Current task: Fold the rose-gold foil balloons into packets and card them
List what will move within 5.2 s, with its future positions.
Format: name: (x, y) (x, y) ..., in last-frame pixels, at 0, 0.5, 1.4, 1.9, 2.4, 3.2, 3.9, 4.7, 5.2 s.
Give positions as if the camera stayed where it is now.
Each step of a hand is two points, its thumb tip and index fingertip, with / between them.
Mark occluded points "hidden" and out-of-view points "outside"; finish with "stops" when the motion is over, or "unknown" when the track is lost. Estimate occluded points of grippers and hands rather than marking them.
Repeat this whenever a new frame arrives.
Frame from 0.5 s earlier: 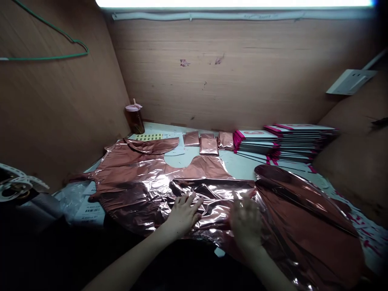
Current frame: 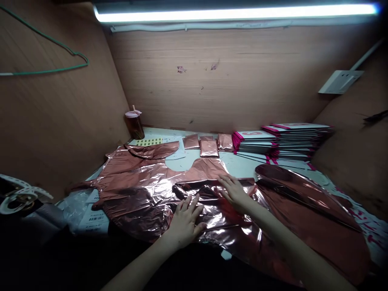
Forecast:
rose-gold foil balloon: (217, 210) (207, 217) (218, 215) (199, 209) (203, 239) (203, 214) (203, 227) (200, 213) (208, 234)
left hand: (207, 224)/(205, 206) (204, 233)/(200, 222) (207, 214)/(213, 200) (178, 210)/(180, 194) (193, 238)/(207, 231) (195, 240)/(197, 244) (200, 257)/(204, 222) (193, 206)/(191, 213) (195, 235)/(198, 233)
right hand: (221, 191)/(217, 182) (216, 225)/(209, 222) (234, 227)/(224, 212) (214, 233)/(205, 212) (240, 265)/(212, 245) (216, 233)/(213, 242) (213, 259)/(205, 221) (208, 205)/(205, 197) (221, 242)/(220, 226)

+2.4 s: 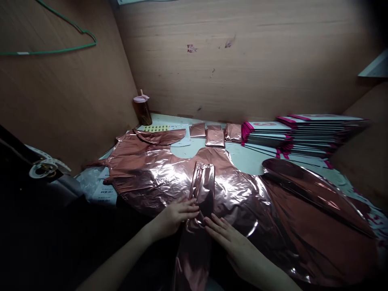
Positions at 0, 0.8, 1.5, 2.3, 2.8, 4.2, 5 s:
rose-gold foil balloon: (199, 220) (200, 198) (200, 210) (198, 198) (203, 217) (195, 195) (195, 198)
left hand: (189, 219)/(203, 214) (190, 220)/(192, 224) (194, 234)/(201, 206) (193, 191)/(190, 197) (191, 215)/(194, 215) (189, 193)/(186, 189) (194, 204)/(197, 185)
right hand: (231, 246)/(205, 226) (211, 216)/(208, 223) (206, 238)/(202, 205) (207, 191)/(205, 184) (215, 225)/(216, 211) (193, 193)/(192, 181) (199, 206)/(193, 187)

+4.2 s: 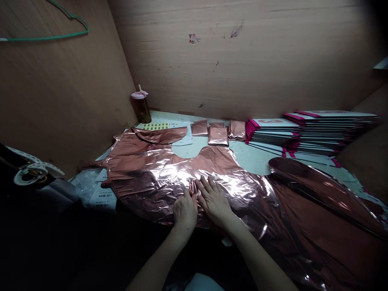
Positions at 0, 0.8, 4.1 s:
rose-gold foil balloon: (199, 198) (199, 201) (214, 139)
rose-gold foil balloon: (227, 184) (227, 184) (200, 186)
left hand: (193, 196)/(190, 192) (198, 208)/(201, 187) unknown
right hand: (198, 196)/(195, 183) (204, 210)/(198, 189) (212, 176)/(209, 168)

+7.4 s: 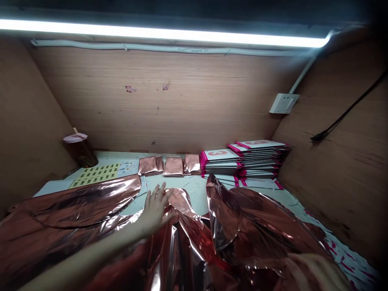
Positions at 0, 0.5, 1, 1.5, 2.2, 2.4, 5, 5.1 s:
rose-gold foil balloon: (197, 238) (207, 262) (236, 271) (224, 265) outside outside (164, 273) (167, 267)
left hand: (172, 210)/(170, 189) outside outside/(160, 265) (165, 199)/(163, 190) outside outside (104, 186)/(100, 191) (106, 187)/(99, 192)

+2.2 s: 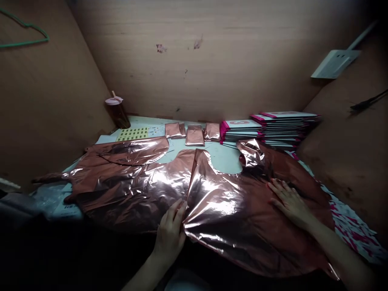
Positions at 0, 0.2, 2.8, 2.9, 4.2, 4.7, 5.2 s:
rose-gold foil balloon: (239, 210) (241, 210) (191, 195) (193, 193) (158, 189) (155, 192) (159, 193)
left hand: (179, 226)/(189, 204) (179, 227)/(186, 206) (142, 141)/(139, 145) (144, 142)/(139, 145) (175, 236)/(180, 223) unknown
right hand: (270, 198)/(267, 183) (270, 198)/(268, 183) (263, 186)/(265, 191) (261, 184)/(264, 190) (158, 128)/(162, 134) (181, 193)/(168, 190) (194, 204)/(178, 192)

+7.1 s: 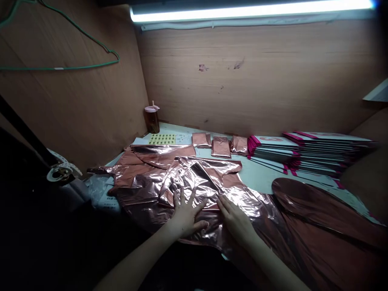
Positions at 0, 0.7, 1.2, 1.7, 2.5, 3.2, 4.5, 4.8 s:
rose-gold foil balloon: (199, 198) (210, 215) (218, 217) (222, 216) (198, 218) (210, 213) (207, 208) (207, 204)
left hand: (210, 224)/(209, 199) (177, 215)/(179, 212) (214, 238)/(213, 212) (218, 246)/(212, 212) (183, 221)/(184, 208) (205, 197)/(210, 186) (196, 220)/(197, 216) (198, 213)/(203, 200)
right hand: (227, 211)/(215, 201) (244, 222)/(247, 227) (240, 213)/(243, 216) unknown

